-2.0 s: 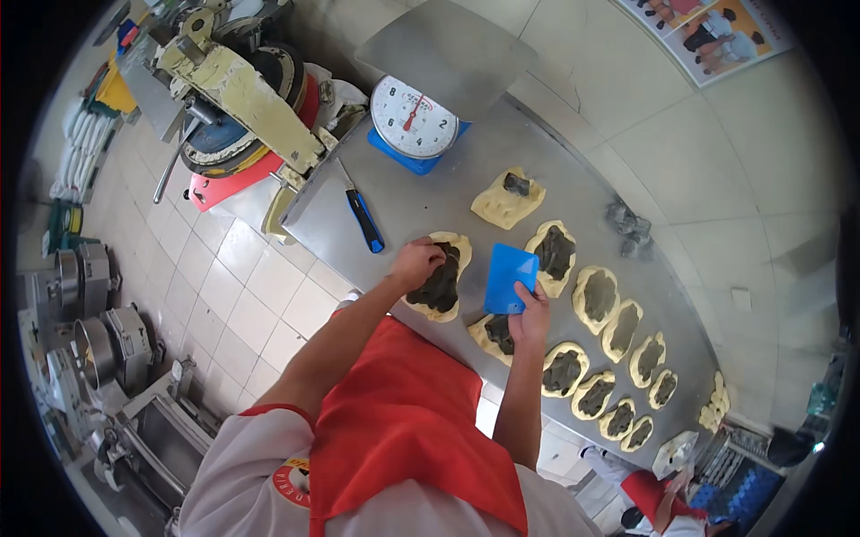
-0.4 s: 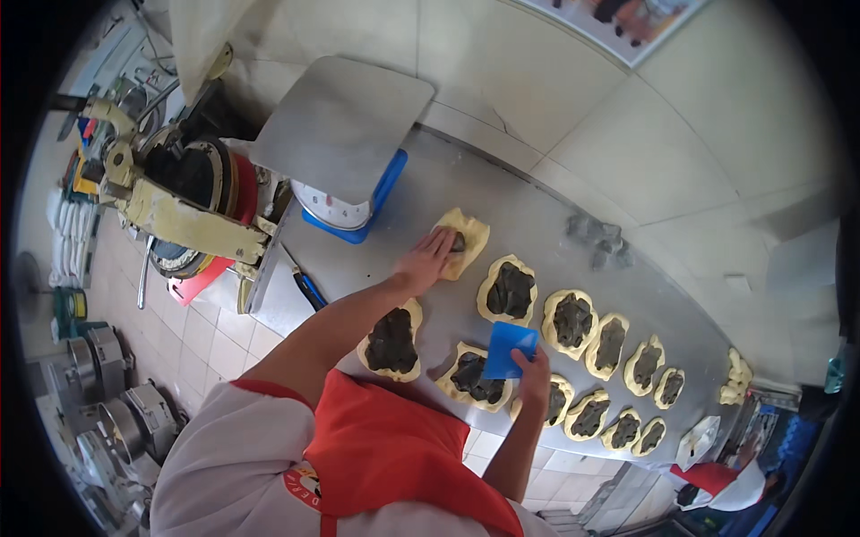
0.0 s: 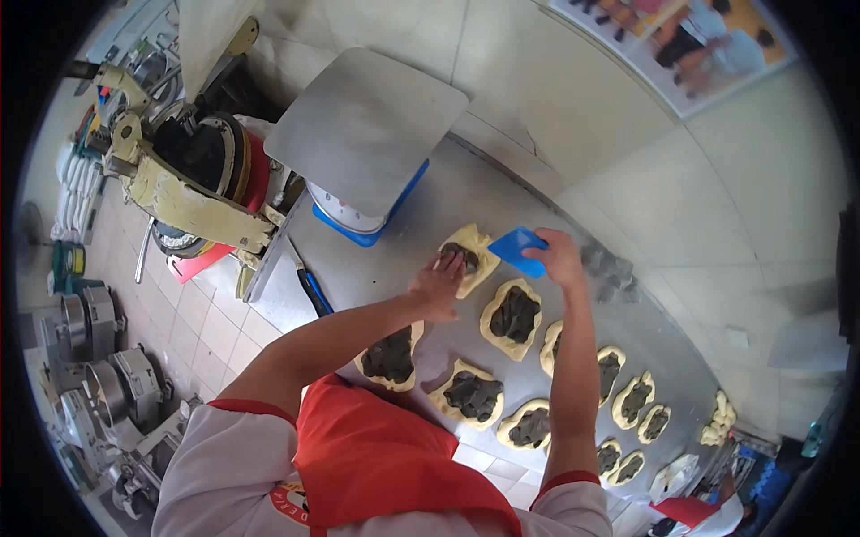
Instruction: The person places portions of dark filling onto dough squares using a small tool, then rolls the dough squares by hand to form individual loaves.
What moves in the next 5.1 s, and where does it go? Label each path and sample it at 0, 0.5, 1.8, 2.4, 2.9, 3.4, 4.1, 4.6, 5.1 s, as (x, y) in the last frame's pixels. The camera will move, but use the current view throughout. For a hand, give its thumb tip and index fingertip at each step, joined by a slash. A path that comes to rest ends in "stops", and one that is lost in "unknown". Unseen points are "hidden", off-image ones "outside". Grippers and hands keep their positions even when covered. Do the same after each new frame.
blue plastic scraper: (519, 251) (481, 238) (499, 230) (493, 246) (487, 266) (477, 266) (453, 274) (493, 255) (405, 316)
portion of dark filling: (458, 258) (462, 261) (481, 257) (476, 252) (465, 260) stops
left hand: (452, 311)/(463, 260) (452, 331)/(465, 280) (453, 308)/(452, 266) (454, 301)/(473, 266) (411, 294)/(429, 272) (387, 312)/(395, 294) (390, 296)/(395, 283) (368, 297)/(371, 283) (398, 303)/(402, 306)
right hand: (525, 255)/(534, 245) (492, 244)/(500, 225) (506, 235)/(517, 217) (514, 268)/(512, 252) (511, 285)/(507, 267) (470, 297)/(467, 276) (485, 310)/(486, 285) (509, 291)/(512, 268) (435, 328)/(446, 311)

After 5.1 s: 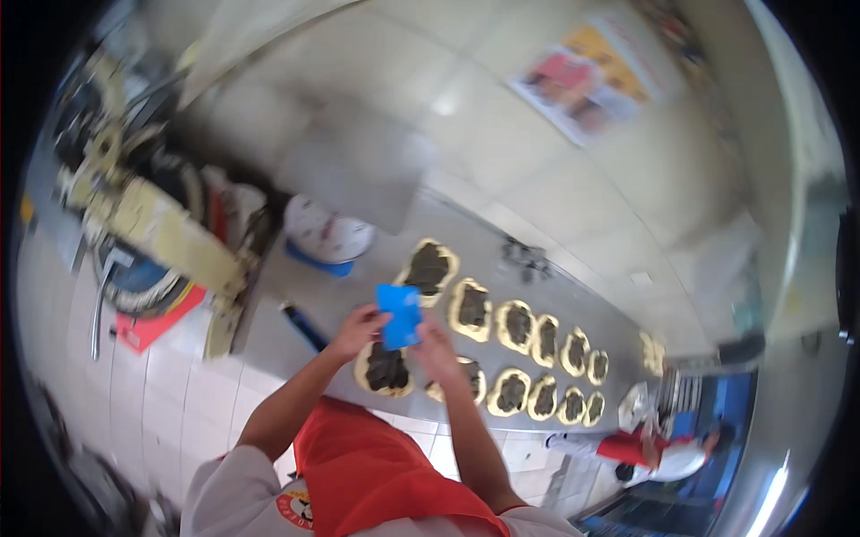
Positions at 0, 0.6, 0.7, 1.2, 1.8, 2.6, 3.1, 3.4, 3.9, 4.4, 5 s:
blue plastic scraper: (399, 315) (295, 283) stops
left hand: (379, 313)/(380, 316) (446, 376)/(444, 369) (508, 419)/(507, 409) (572, 406)/(569, 402) (586, 386)/(582, 383) (581, 393)/(580, 384) (582, 402)/(579, 391) (582, 407)/(582, 393) (581, 414)/(578, 402) stops
right hand: (420, 322)/(419, 309) (477, 449)/(479, 438) (491, 466)/(490, 458) (509, 474)/(514, 467) (589, 382)/(588, 380) (581, 393)/(583, 379) (584, 402)/(583, 387) (586, 408)/(586, 392) (581, 414)/(584, 398) stops

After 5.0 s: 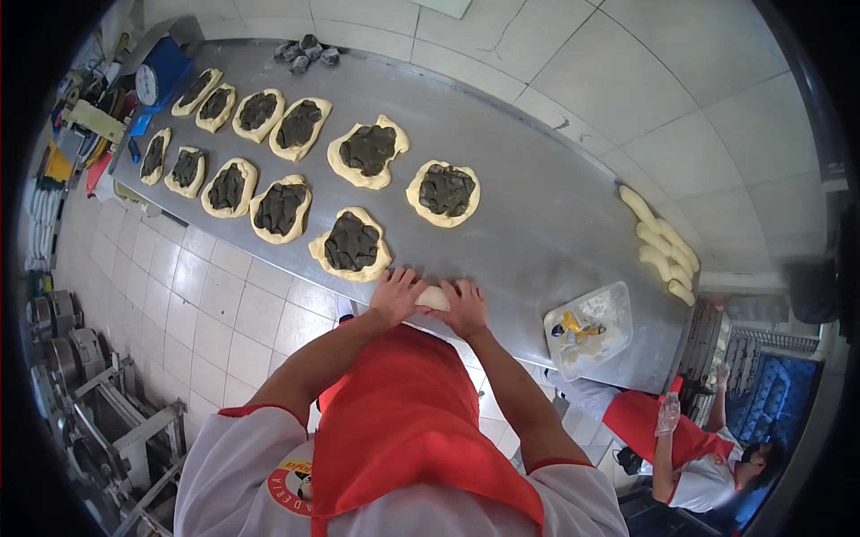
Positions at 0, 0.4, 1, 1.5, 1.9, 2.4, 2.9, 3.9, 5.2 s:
dough piece with dark filling: (431, 299) (431, 308) (456, 306) (460, 291) (475, 258) (457, 292) (460, 295) (583, 169) (583, 169)
left hand: (426, 309)/(424, 283) (418, 317)/(421, 289) (457, 307)/(460, 286) (455, 293)/(456, 273) (479, 219)/(469, 188) (422, 279)/(410, 258) (431, 309)/(447, 273) (500, 155)/(506, 144) (443, 220)/(448, 203)
right hand: (429, 313)/(443, 282) (424, 323)/(435, 298) (427, 309)/(441, 284) (455, 296)/(468, 278) (491, 248)/(516, 241) (497, 312)/(511, 306) (474, 324)/(491, 297) (560, 173)/(564, 169) (453, 222)/(463, 196)

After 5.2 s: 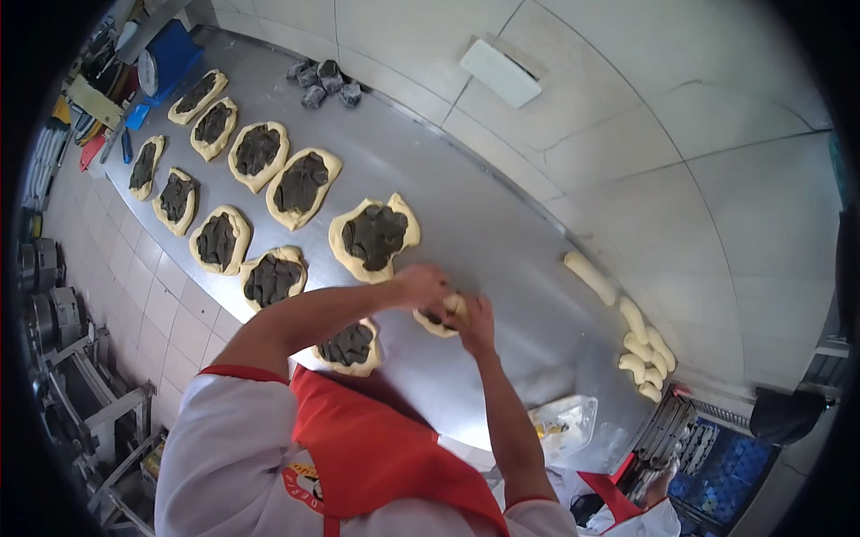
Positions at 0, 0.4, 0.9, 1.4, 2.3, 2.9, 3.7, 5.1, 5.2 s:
dough piece with dark filling: (441, 313) (445, 319) (446, 317) (447, 317) (448, 345) (472, 324) (466, 336) (587, 295) (577, 288)
left hand: (438, 317)/(447, 299) (437, 316)/(444, 297) (436, 322)/(437, 300) (433, 323)/(436, 300) (439, 354)/(451, 338) (465, 324)/(469, 306) (478, 370)/(496, 359) (554, 281)/(559, 265) (551, 279)/(548, 264)
right hand: (448, 316)/(463, 291) (439, 328)/(461, 302) (440, 325)/(462, 304) (434, 329)/(462, 309) (439, 360)/(459, 347) (464, 323)/(475, 309) (496, 380)/(509, 382) (588, 312)/(605, 306) (583, 304)/(595, 304)

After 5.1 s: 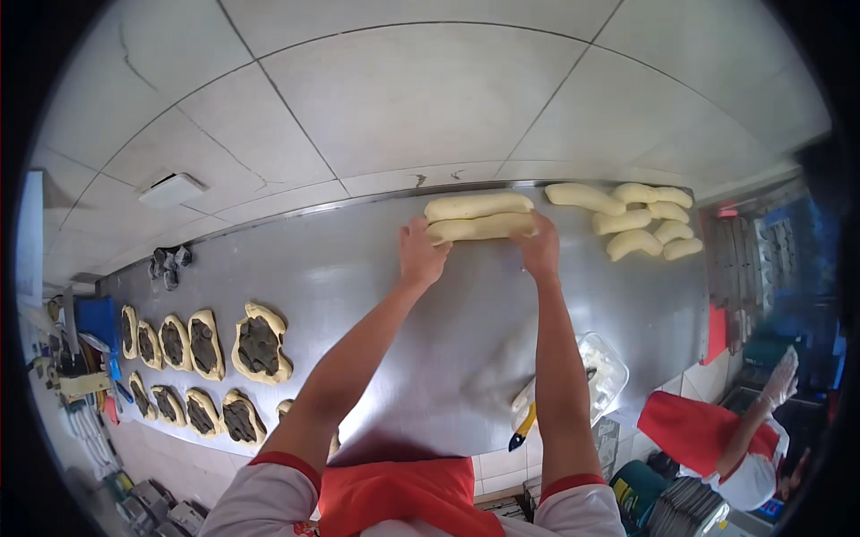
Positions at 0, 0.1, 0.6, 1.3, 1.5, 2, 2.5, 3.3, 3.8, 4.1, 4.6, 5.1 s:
dough piece with dark filling: (290, 413) (290, 413) (290, 413) (306, 436) (309, 437) (304, 447) (314, 452) (326, 453) (332, 434) (324, 395) (334, 387) (339, 420)
left hand: (442, 241)/(431, 224) (442, 240)/(427, 229) (293, 370)/(294, 367) (317, 407)/(306, 392) (320, 418)/(310, 397) (322, 440)/(311, 415) (332, 451)/(321, 429) (332, 446)/(332, 429) (364, 448)/(347, 413) (341, 373)/(335, 345) (342, 348)/(319, 321) (317, 412)/(304, 399)
right hand: (512, 235)/(527, 212) (504, 229)/(523, 215) (348, 364)/(351, 355) (324, 405)/(314, 388) (332, 414)/(326, 395) (329, 432)/(325, 410) (340, 447)/(339, 426) (362, 443)/(351, 420) (358, 410)/(351, 391) (341, 365)/(342, 335) (367, 340)/(383, 314) (402, 412)/(421, 400)

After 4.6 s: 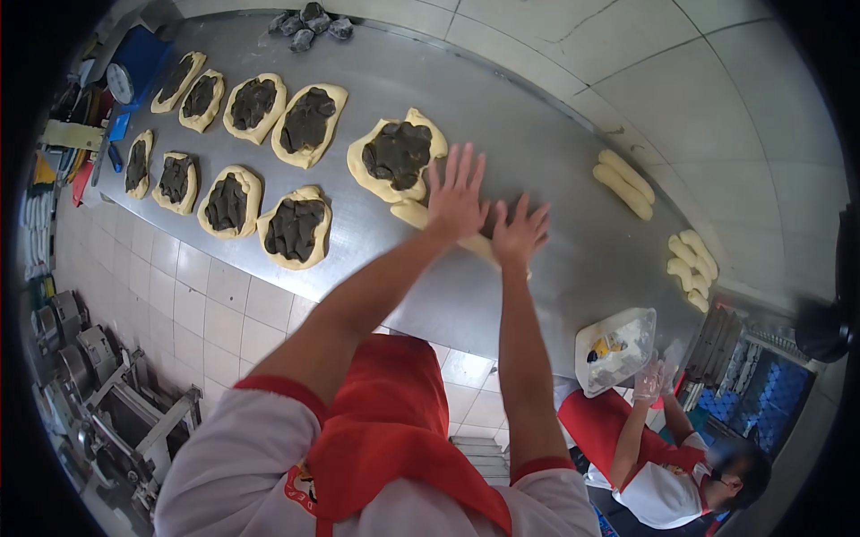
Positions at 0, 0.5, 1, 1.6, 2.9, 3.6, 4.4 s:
dough piece with dark filling: (465, 239) (438, 275) (445, 278) (483, 230) (614, 208) stops
left hand: (484, 209)/(478, 172) (397, 261)/(389, 240) (408, 265)/(404, 244) (487, 203)/(482, 169) (587, 195)/(576, 188) (427, 137)/(430, 130) (404, 162)/(411, 150)
right hand: (499, 217)/(524, 205) (480, 301)/(503, 297) (478, 301)/(501, 299) (502, 212)/(517, 201) (626, 230)/(630, 231) (438, 141)/(446, 135) (413, 170)/(429, 156)

